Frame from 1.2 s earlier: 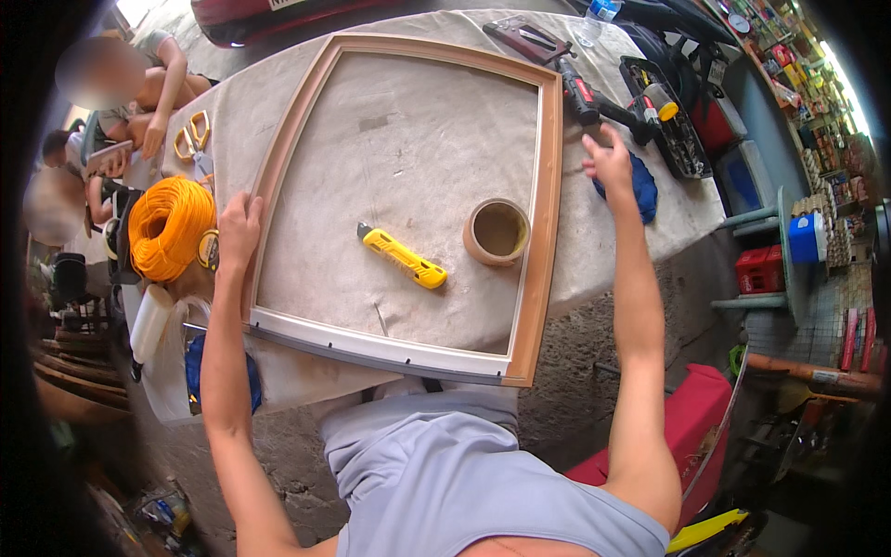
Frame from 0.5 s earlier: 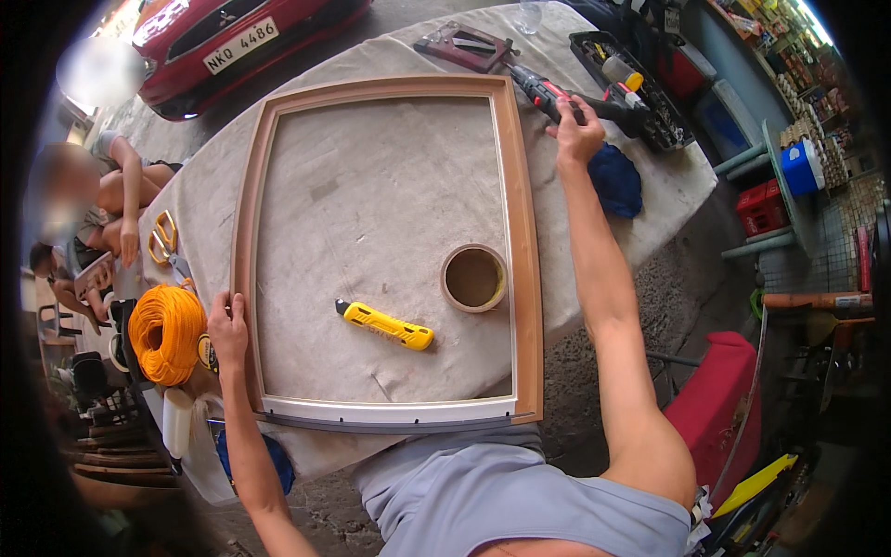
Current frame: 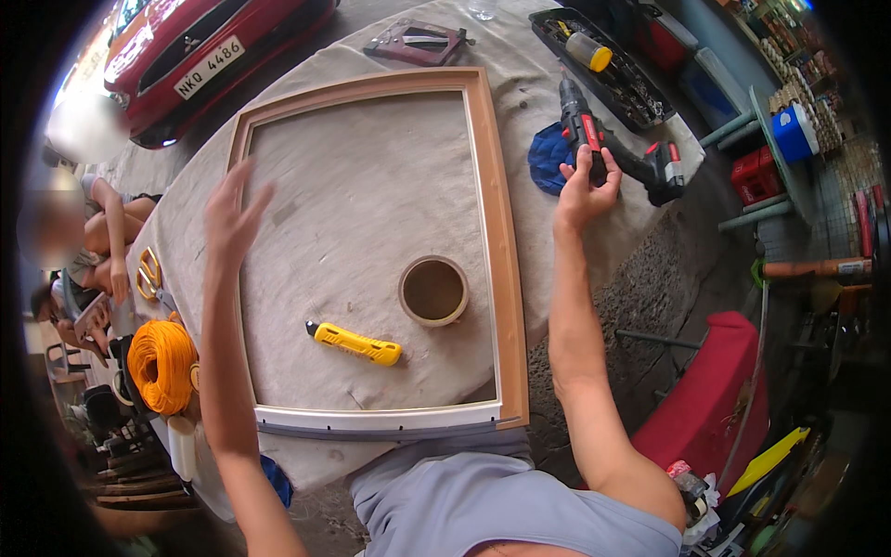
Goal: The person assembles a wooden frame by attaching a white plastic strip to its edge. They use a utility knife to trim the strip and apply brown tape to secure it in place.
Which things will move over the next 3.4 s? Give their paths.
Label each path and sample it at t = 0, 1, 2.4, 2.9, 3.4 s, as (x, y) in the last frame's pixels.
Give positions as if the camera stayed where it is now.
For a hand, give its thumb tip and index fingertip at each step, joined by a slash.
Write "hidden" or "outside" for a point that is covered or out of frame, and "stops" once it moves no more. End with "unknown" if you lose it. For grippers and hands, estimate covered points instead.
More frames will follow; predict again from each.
wooden frame with white strip: (373, 253) (370, 260) (345, 270) stops
black and red cordless drill: (606, 143) (590, 143) (564, 179) stops
roll of brown tape: (434, 291) (434, 291) (414, 276) (336, 411) (299, 438)
left hand: (269, 186)/(251, 158) (270, 187)/(249, 170) (213, 388)/(206, 367) (299, 426)/(315, 402) (271, 420)/(267, 424)
right hand: (586, 146)/(599, 148) (556, 158)/(568, 158) (435, 250)/(440, 234) (362, 409)/(392, 394) (351, 478)/(333, 441)

